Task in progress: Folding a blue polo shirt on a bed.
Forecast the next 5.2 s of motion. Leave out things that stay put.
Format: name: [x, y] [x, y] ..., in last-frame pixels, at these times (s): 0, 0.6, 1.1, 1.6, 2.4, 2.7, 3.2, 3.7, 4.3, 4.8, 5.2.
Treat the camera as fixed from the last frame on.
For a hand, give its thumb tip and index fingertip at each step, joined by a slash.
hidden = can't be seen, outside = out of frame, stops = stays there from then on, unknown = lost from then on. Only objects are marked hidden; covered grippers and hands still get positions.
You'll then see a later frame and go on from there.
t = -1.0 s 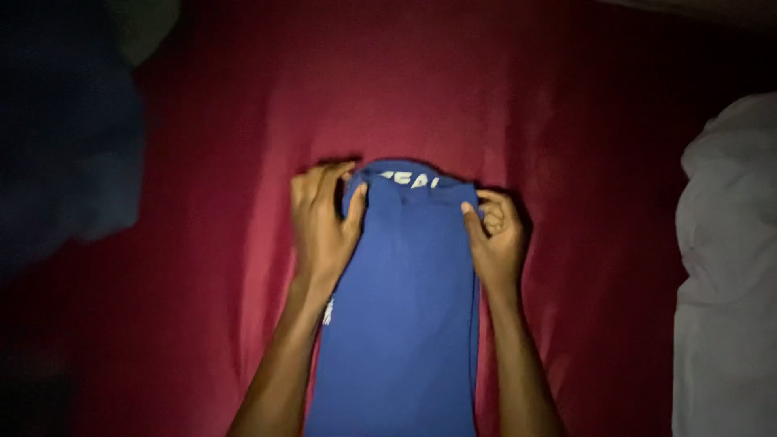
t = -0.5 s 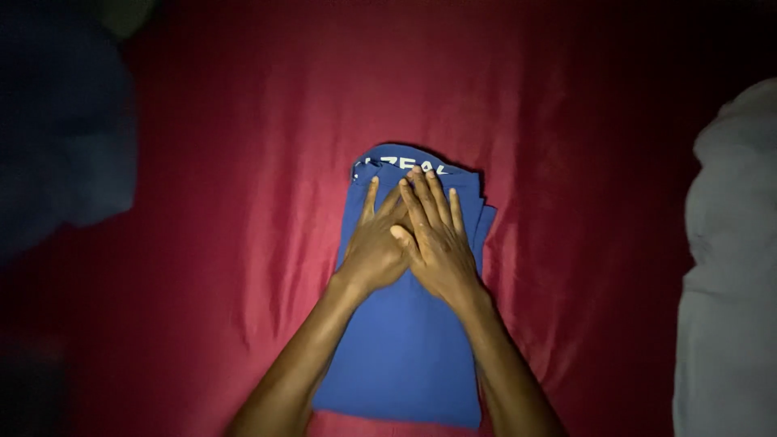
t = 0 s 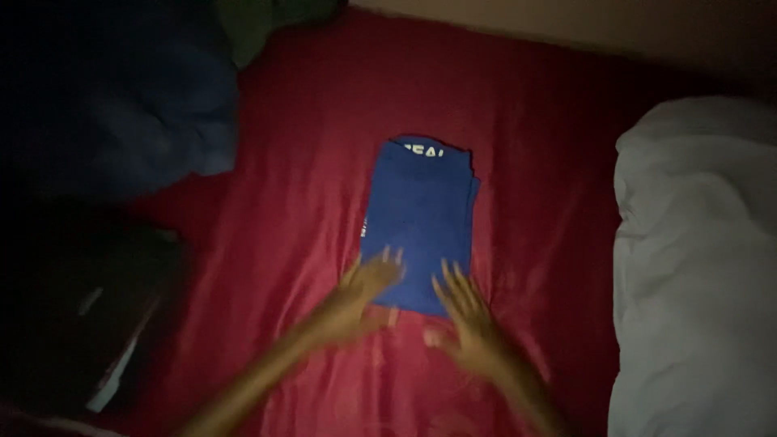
blue polo shirt: [419, 227] [413, 291] [411, 349] [412, 275] [415, 278] [415, 278] [415, 278] [409, 314] [369, 341] [346, 349] [351, 351]
left hand: [396, 303]/[402, 259] [372, 364]/[402, 343] outside/[379, 411] [370, 242]/[368, 234] [422, 283]/[428, 255] [422, 279]/[426, 247] [342, 299]/[381, 270] [358, 300]/[364, 303] [316, 352]/[334, 335] [318, 370]/[310, 334] [364, 310]/[370, 297]
right hand: [423, 321]/[434, 266] [455, 394]/[442, 369] [455, 430]/[450, 407] [460, 258]/[460, 265] [410, 278]/[422, 240] [409, 279]/[422, 239] [455, 330]/[443, 282] [464, 285]/[455, 279] [422, 336]/[411, 315] [386, 349]/[385, 323] [396, 305]/[388, 299]

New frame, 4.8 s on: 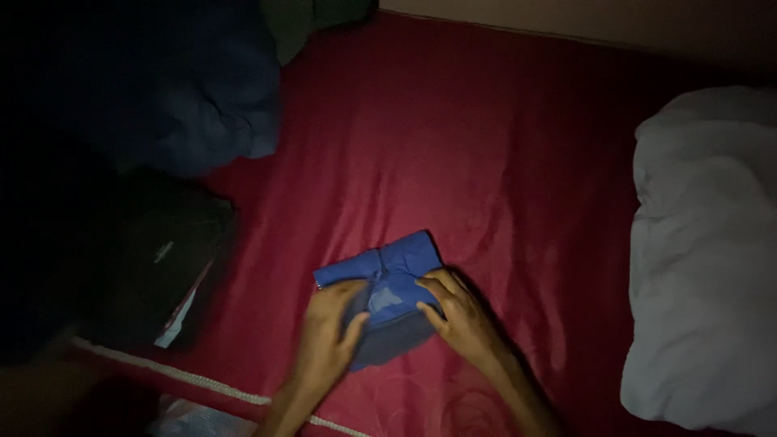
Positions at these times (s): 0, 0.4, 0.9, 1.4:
left hand: [363, 311]/[357, 280] [402, 266]/[407, 255] [389, 250]/[393, 245] [389, 259]/[397, 255]
right hand: [421, 300]/[420, 278] [429, 266]/[421, 263] [428, 271]/[427, 267] [424, 305]/[424, 286]

